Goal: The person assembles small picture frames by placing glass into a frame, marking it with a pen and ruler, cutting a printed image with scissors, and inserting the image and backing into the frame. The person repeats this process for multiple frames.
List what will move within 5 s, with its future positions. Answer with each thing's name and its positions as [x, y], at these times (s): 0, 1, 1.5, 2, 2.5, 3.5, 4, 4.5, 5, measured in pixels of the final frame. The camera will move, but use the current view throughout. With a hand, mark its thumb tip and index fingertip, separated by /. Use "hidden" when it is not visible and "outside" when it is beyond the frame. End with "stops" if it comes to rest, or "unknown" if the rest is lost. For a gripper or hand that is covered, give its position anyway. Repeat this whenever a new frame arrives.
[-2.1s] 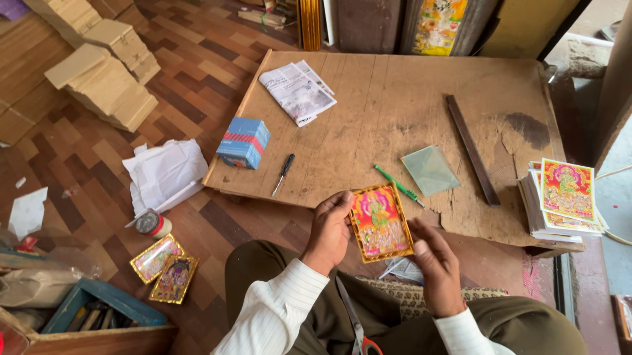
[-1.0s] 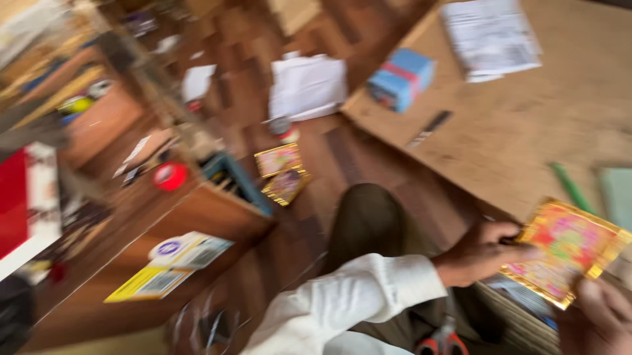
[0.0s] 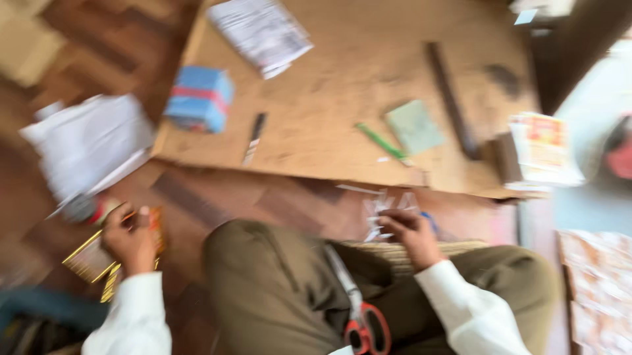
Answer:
clear glass pane: hidden hidden [415, 124] [427, 123] [443, 158] [427, 236] [437, 234] [455, 220] [444, 227]
left hand: [145, 201]/[129, 195] [294, 203]/[290, 191] [295, 201]/[290, 191] [297, 201]/[291, 189] [366, 181]/[369, 168] [402, 196]/[417, 185] [396, 203]/[402, 198] [367, 207]/[359, 208] [366, 203]/[357, 169]
right hand: [384, 221]/[380, 216] [459, 156]/[468, 148] [409, 152]/[433, 130] [431, 142]/[461, 119] [465, 191]/[464, 183] [428, 260]/[423, 249] [440, 239]/[437, 233] [456, 240]/[454, 229] [459, 235]/[452, 220]

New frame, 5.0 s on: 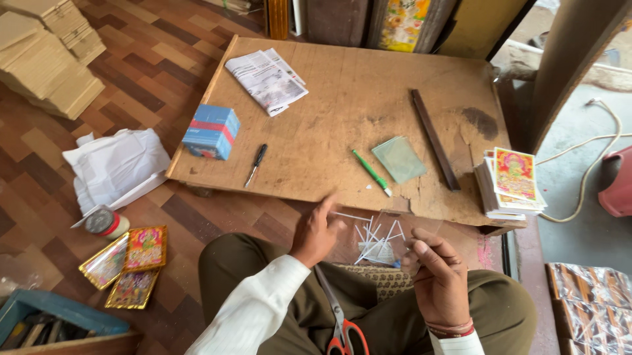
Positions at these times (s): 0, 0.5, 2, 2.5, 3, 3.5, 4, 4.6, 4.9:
clear glass pane: [407, 240] [371, 217] hidden hidden hidden hidden hidden [323, 208] [360, 227]
left hand: [344, 221]/[337, 191] [352, 188]/[375, 186] [365, 214]/[378, 201] [372, 231]/[383, 215] [361, 209]/[383, 188] [376, 207]/[384, 180] [344, 195]/[363, 187] [302, 171]/[340, 166] [318, 168]/[342, 155]
right hand: [421, 248]/[416, 234] [343, 287]/[366, 225] [351, 243]/[396, 201] [390, 219]/[408, 191] [377, 212]/[396, 184] [369, 195]/[390, 169] [357, 191]/[378, 169] [350, 217]/[355, 216] [389, 241]/[381, 243]

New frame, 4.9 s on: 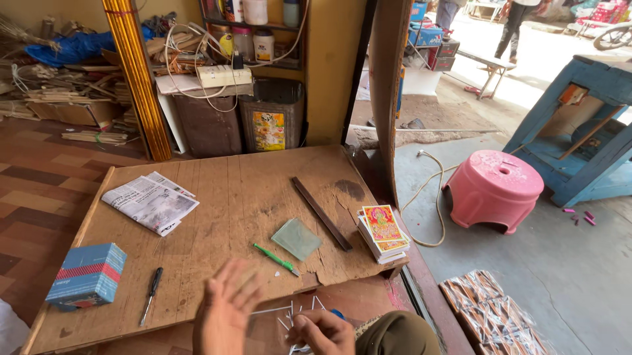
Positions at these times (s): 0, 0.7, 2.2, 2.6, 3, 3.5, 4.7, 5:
clear glass pane: [272, 320] hidden [252, 306] [257, 305] [262, 304] [269, 303] [293, 347] [359, 220]
left hand: [208, 279]/[234, 257] [239, 293]/[263, 271] [228, 296]/[253, 274] [233, 295]/[261, 261] [251, 310]/[281, 288] [224, 299]/[273, 273] [255, 314]/[305, 316] [267, 313]/[264, 310]
right hand: [302, 323]/[297, 328] [246, 289]/[269, 253] [237, 294]/[258, 264] [249, 287]/[269, 252] [248, 288]/[276, 224] outside/[252, 313] [289, 331]/[283, 323] [362, 234]/[358, 227]

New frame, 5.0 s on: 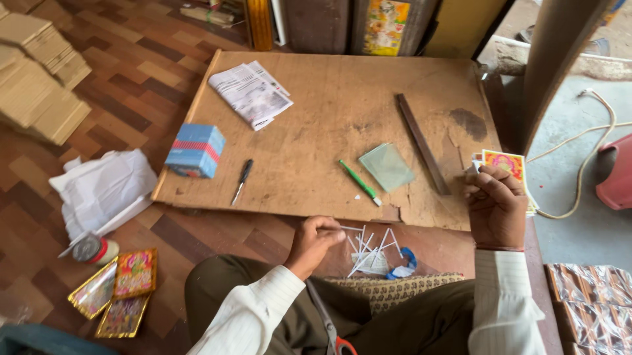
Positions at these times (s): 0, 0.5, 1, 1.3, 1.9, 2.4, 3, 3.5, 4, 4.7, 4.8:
clear glass pane: [484, 163] [520, 148] [443, 190] [409, 208] hidden hidden hidden hidden hidden hidden hidden
small gold picture frame: hidden hidden hidden hidden hidden hidden hidden outside outside [353, 222] [351, 225]
orange frame backing with stand: hidden hidden hidden hidden hidden hidden hidden outside outside [348, 222] [347, 225]
left hand: [342, 232]/[339, 227] [400, 229]/[396, 200] [277, 209]/[270, 197] [279, 214]/[273, 208] [280, 216]/[275, 211] [287, 277]/[278, 268] [287, 279]/[276, 262] [285, 277]/[274, 257] [331, 266]/[332, 244] [337, 233]/[337, 233] [335, 239]/[336, 237]
right hand: [481, 181]/[479, 172] [529, 189]/[531, 202] [429, 188]/[421, 185] [414, 196]/[414, 192] [425, 194]/[429, 189] [569, 353]/[579, 352] outside outside outside [409, 244]/[380, 246] [399, 246]/[380, 244]

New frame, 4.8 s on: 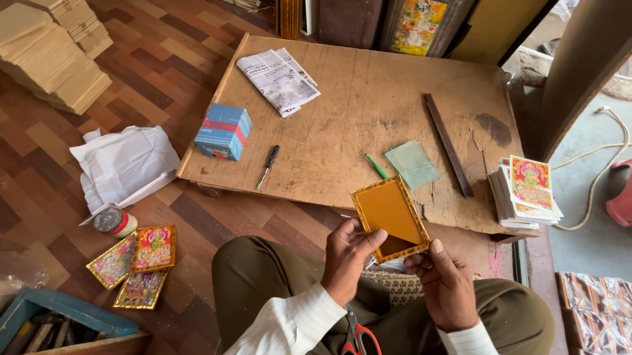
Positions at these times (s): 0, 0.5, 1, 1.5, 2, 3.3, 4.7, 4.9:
clear glass pane: hidden hidden hidden hidden hidden [419, 183] [350, 194] [349, 194]
small gold picture frame: [390, 219] [379, 239] [379, 257] [368, 257] [330, 198] [348, 193] stops
orange frame backing with stand: [390, 219] [382, 240] [382, 257] [369, 257] [374, 281] [359, 306] stops
left hand: [375, 231]/[375, 230] [350, 223]/[362, 224] [366, 249]/[371, 244] [352, 248]/[357, 243] [316, 186]/[321, 190] [327, 184]/[326, 180] stops
right hand: [439, 244]/[417, 241] [419, 277]/[422, 259] [420, 262]/[413, 253] [428, 261]/[411, 252] [401, 276]/[398, 261] [425, 180]/[421, 178] [373, 202]/[372, 195] [371, 204]/[371, 198]

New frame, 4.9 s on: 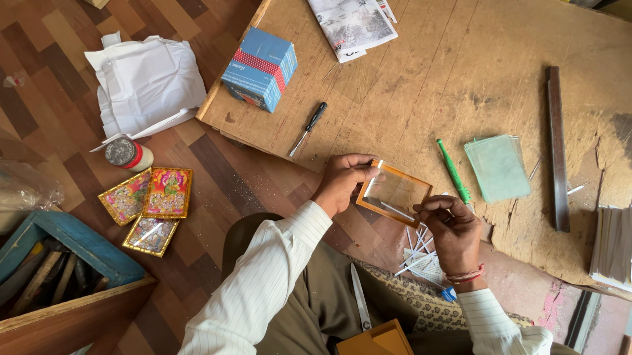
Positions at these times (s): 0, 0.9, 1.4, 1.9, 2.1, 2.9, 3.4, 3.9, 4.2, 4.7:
clear glass pane: [399, 193] [391, 184] [388, 179] stops
small gold picture frame: [394, 194] [390, 184] [387, 177] stops
green pen-style glass cutter: [453, 172] [453, 172] [453, 172] [453, 172] [453, 172] [450, 170] [459, 172] outside [565, 185] [482, 231]
long dark brown ruler: [558, 149] [558, 149] [558, 149] [558, 149] [558, 149] [558, 149] [558, 149] [558, 149] [556, 138] [465, 142]
left hand: [376, 170]/[378, 161] [369, 167]/[372, 151] [367, 163]/[360, 146] [367, 168]/[361, 147] [373, 168]/[369, 151] [402, 181]/[408, 165] [404, 193]/[409, 168] [406, 191]/[409, 163] [402, 186]/[408, 165] [397, 180]/[409, 156]
right hand: [424, 213]/[426, 206] [430, 213]/[435, 201] [410, 207]/[410, 196] [411, 205]/[410, 195] [412, 204]/[412, 193] [458, 194]/[463, 185] [457, 196]/[465, 193] [612, 200]/[607, 193] [550, 202]/[567, 209] [458, 222]/[467, 219]

